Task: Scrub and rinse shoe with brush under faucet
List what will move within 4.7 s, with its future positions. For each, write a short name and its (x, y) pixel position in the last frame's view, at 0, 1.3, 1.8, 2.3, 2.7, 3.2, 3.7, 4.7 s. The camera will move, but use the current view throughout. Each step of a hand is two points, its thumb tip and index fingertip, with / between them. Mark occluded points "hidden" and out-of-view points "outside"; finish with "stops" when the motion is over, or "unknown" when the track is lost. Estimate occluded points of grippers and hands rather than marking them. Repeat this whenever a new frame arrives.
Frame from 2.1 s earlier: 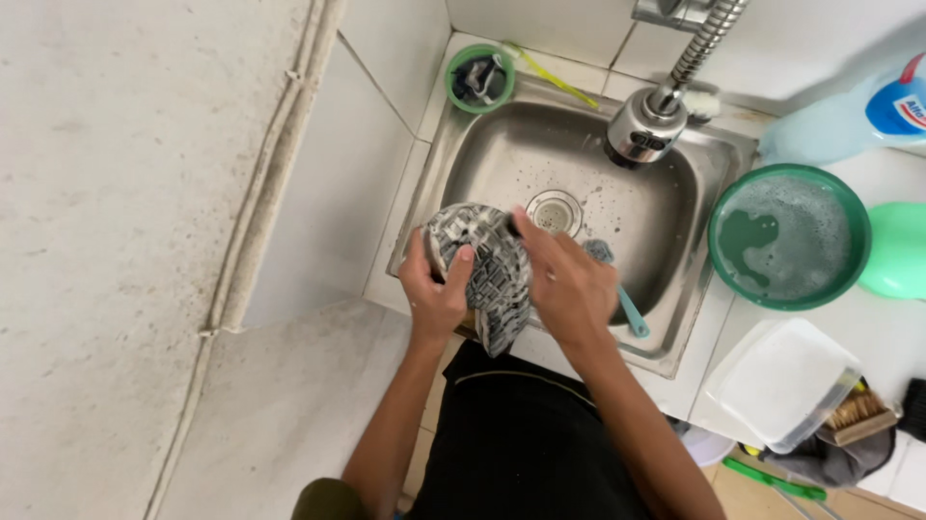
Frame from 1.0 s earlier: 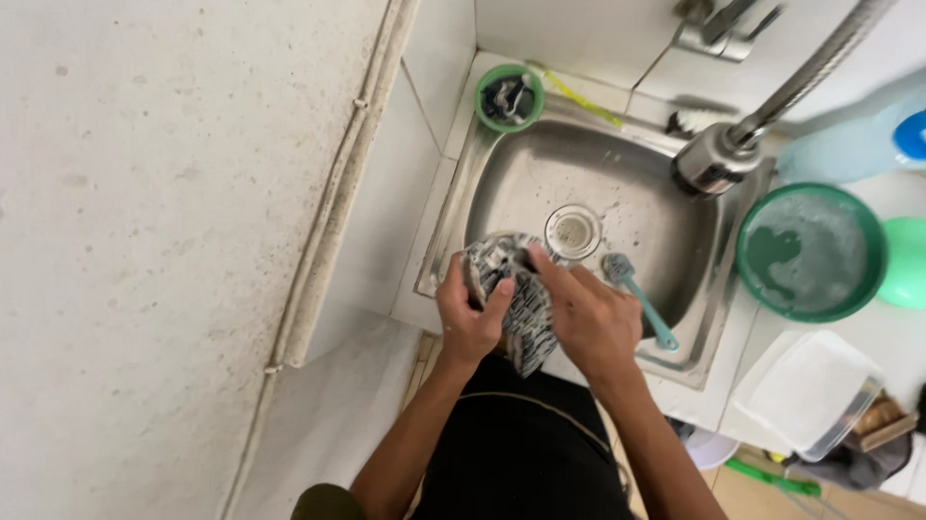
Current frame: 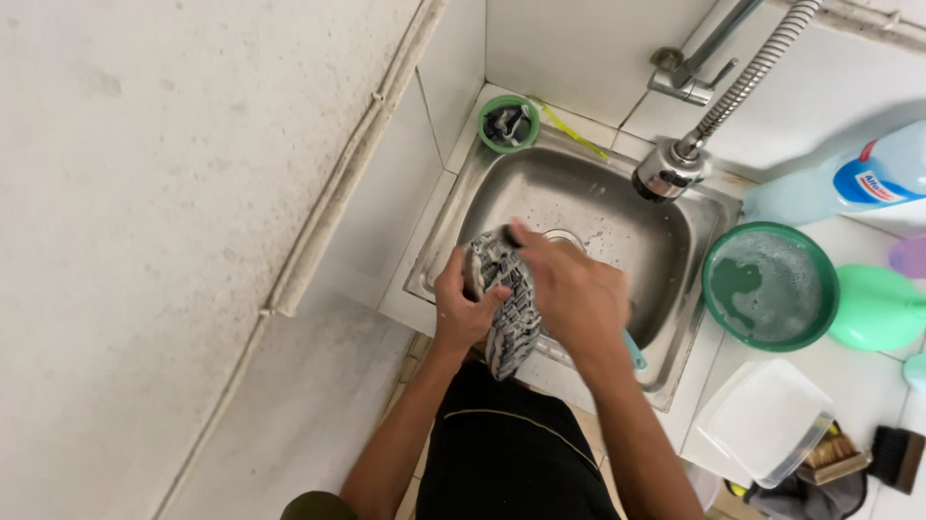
sneaker with black treaded sole: (508, 299) (516, 294) (499, 291) (495, 299) (503, 300) (502, 299) (486, 292) (502, 318)
black-handled scrub brush: (548, 270) (564, 325) (549, 328) (541, 318) (534, 275) (547, 271) (545, 313) (527, 286)
left hand: (506, 284)/(470, 234) (509, 261)/(470, 222) (493, 261)/(446, 224) (479, 269)/(434, 232) (506, 268)/(453, 230) (480, 268)/(438, 230) (467, 262)/(433, 227) (499, 310)/(476, 270)
right hand: (527, 253)/(518, 231) (553, 309)/(547, 286) (538, 315)/(531, 297) (526, 304)/(510, 281) (514, 265)/(503, 233) (529, 256)/(521, 228) (529, 303)/(520, 278) (509, 271)/(489, 248)

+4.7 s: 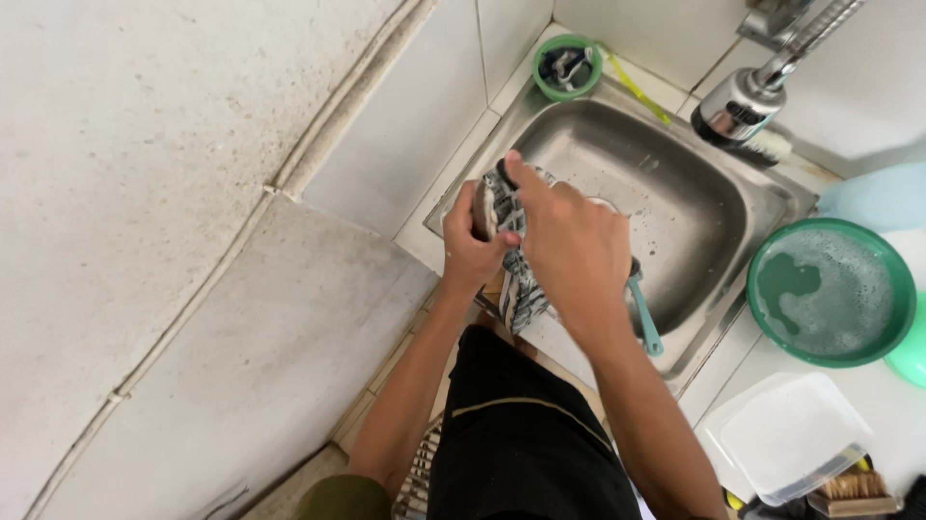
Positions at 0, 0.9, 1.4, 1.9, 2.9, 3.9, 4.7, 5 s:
sneaker with black treaded sole: (514, 248) (532, 259) (586, 304) (594, 317) (583, 305) (482, 248) (478, 229) (479, 228)
black-handled scrub brush: (547, 217) (640, 301) (780, 327) (814, 365) (758, 416) (618, 302) (539, 287) (541, 280)
left hand: (511, 236)/(498, 196) (568, 298)/(524, 227) (635, 345)/(613, 312) (641, 367)/(624, 327) (621, 337)/(598, 294) (475, 234)/(436, 206) (466, 204)/(425, 174) (469, 201)/(425, 171)
right hand: (530, 196)/(514, 169) (617, 296)/(610, 268) (739, 297)/(722, 342) (766, 321)/(741, 364) (709, 370)/(697, 325) (599, 297)/(596, 264) (524, 270)/(507, 253) (519, 264)/(503, 250)

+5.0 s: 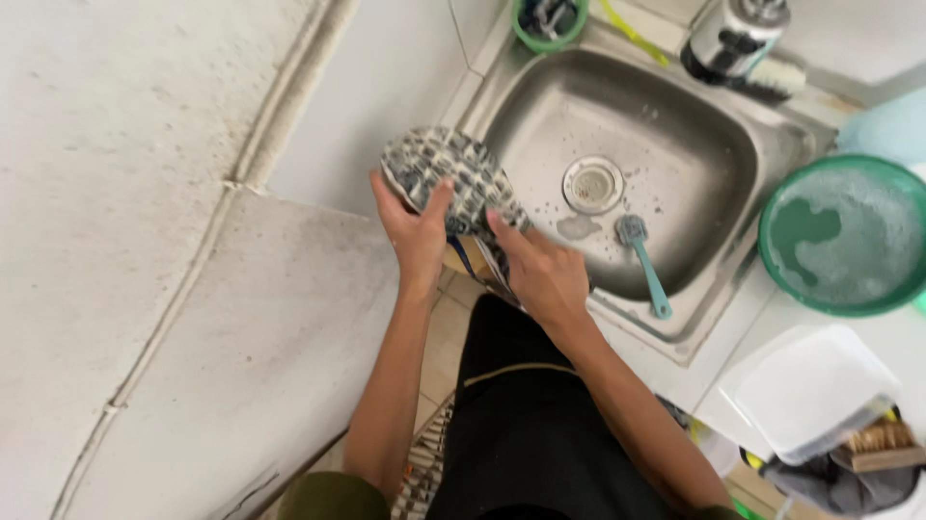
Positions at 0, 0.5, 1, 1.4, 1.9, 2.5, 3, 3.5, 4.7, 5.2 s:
sneaker with black treaded sole: (463, 205) (463, 209) (459, 211) (455, 213) (452, 227) (434, 243) (438, 230) (439, 225) (450, 218) (449, 215)
black-handled scrub brush: (534, 253) (537, 230) (549, 282) (549, 271) (574, 326) (587, 294) (552, 275) (564, 251) (585, 225) (577, 258)
left hand: (448, 178)/(400, 150) (443, 176)/(380, 154) (447, 181)/(395, 157) (438, 181)/(383, 159) (425, 199)/(355, 182) (393, 241)/(326, 244) (412, 225)/(340, 217) (407, 227)/(346, 215) (424, 197)/(350, 189) (427, 186)/(360, 172)
right hand: (510, 239)/(492, 225) (511, 227)/(501, 204) (527, 263)/(522, 242) (529, 254)/(527, 232) (555, 307)/(541, 287) (568, 286)/(566, 266) (528, 264)/(536, 286) (546, 239)/(553, 262) (559, 219)/(562, 237) (552, 238)/(562, 258)

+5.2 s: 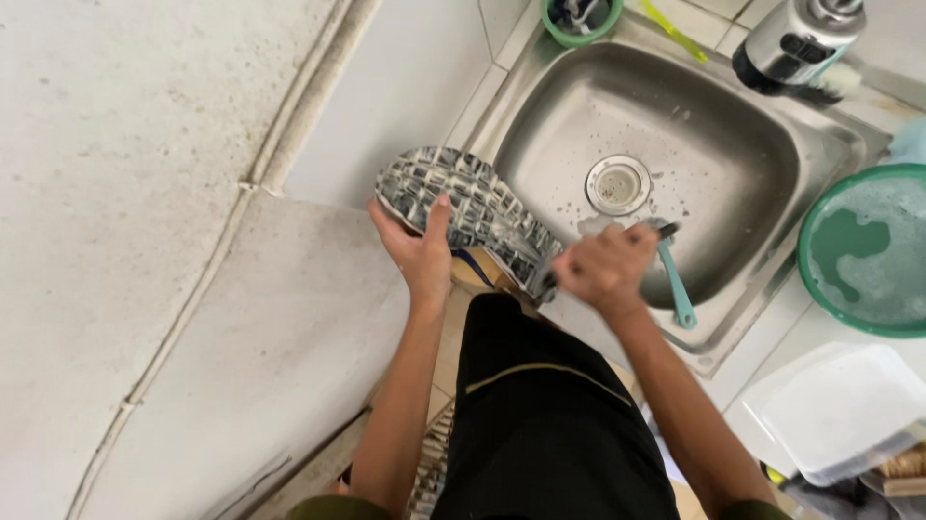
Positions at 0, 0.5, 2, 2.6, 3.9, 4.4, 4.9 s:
sneaker with black treaded sole: (470, 217) (471, 227) (470, 222) (483, 235) (450, 260) (439, 260) (428, 258)
black-handled scrub brush: (600, 264) (581, 243) (547, 212) (581, 201) (586, 285) (584, 283) (598, 269)
left hand: (449, 187)/(381, 169) (455, 191)/(389, 169) (455, 209)/(391, 183) (461, 215)/(408, 190) (418, 268)/(337, 275) (385, 278)/(333, 279) (363, 277)/(335, 280)
right hand: (576, 242)/(585, 263) (562, 228)/(568, 253) (524, 210)/(533, 233) (555, 191)/(561, 217) (564, 274)/(549, 238) (556, 269)/(546, 251) (578, 251)/(560, 239)

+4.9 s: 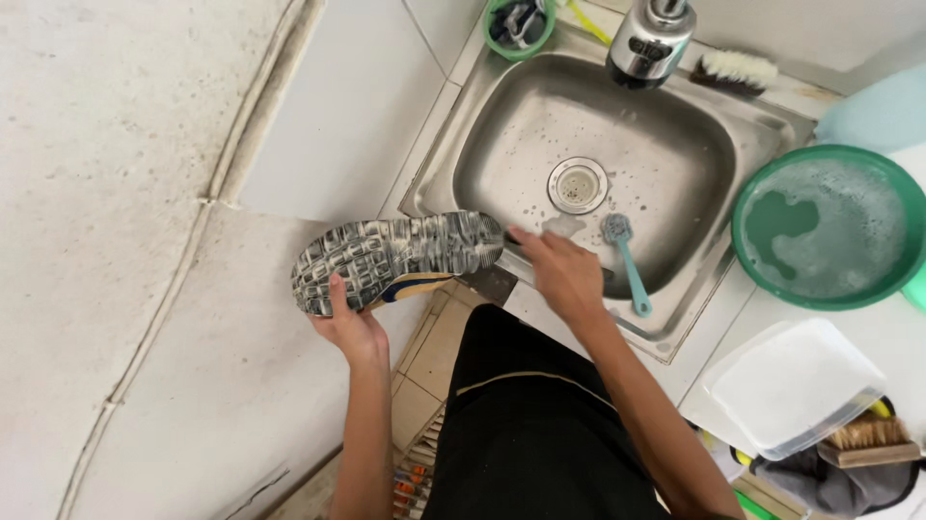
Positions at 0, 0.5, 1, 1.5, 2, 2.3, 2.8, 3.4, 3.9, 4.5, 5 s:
sneaker with black treaded sole: (398, 260) (401, 262) (447, 242) (462, 262) (471, 251) (476, 249) (476, 243) (480, 252) stops
black-handled scrub brush: (550, 259) (548, 233) (560, 234) (565, 251) (587, 248) (582, 306) (583, 293) (609, 288) (614, 281) (623, 274) (625, 307)
left hand: (335, 280)/(312, 285) (338, 299)/(331, 304) (396, 261)/(381, 264) (494, 286)/(496, 220) (506, 281)/(533, 225) (509, 276)/(534, 220) (509, 274)/(534, 219) (511, 281)/(544, 227) stops
right hand: (530, 243)/(512, 232) (519, 228)/(525, 206) (516, 232)/(531, 210) (524, 238)/(549, 229) (564, 235)/(566, 211) (560, 283)/(554, 262) (560, 260)/(556, 255) (580, 260)/(576, 266) (588, 260)/(587, 253) (595, 260)/(587, 259) (593, 284)/(591, 287)

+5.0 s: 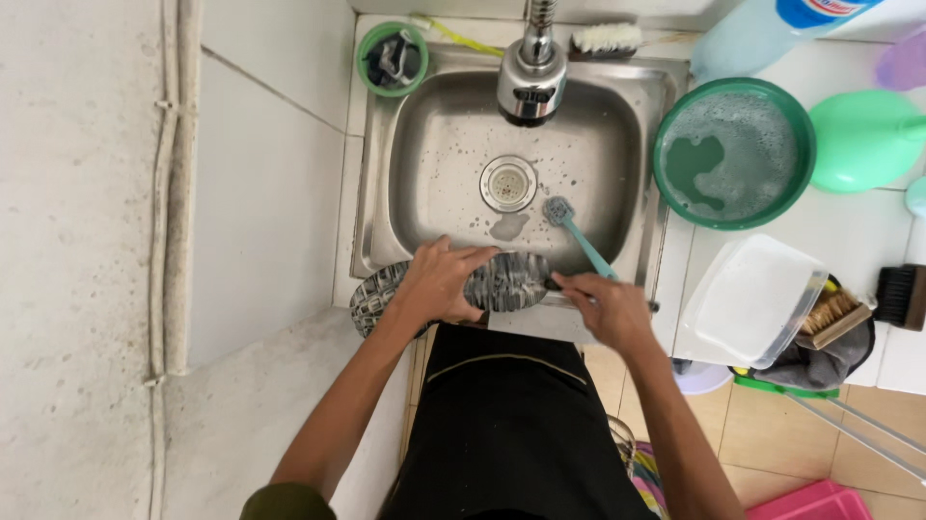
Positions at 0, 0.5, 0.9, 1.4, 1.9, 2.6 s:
black-handled scrub brush: (598, 293) (589, 280) (581, 286) (593, 289) (612, 264) (597, 243)
left hand: (481, 311)/(494, 248) (480, 307)/(489, 244) (479, 308)/(488, 245) (485, 311)/(493, 244) (478, 294)/(458, 222) (504, 306)/(476, 235)
right hand: (561, 283)/(560, 286) (556, 275)/(552, 266) (552, 281)/(548, 278) (558, 286)/(552, 291) (589, 252)/(590, 235) (565, 221)/(581, 255)

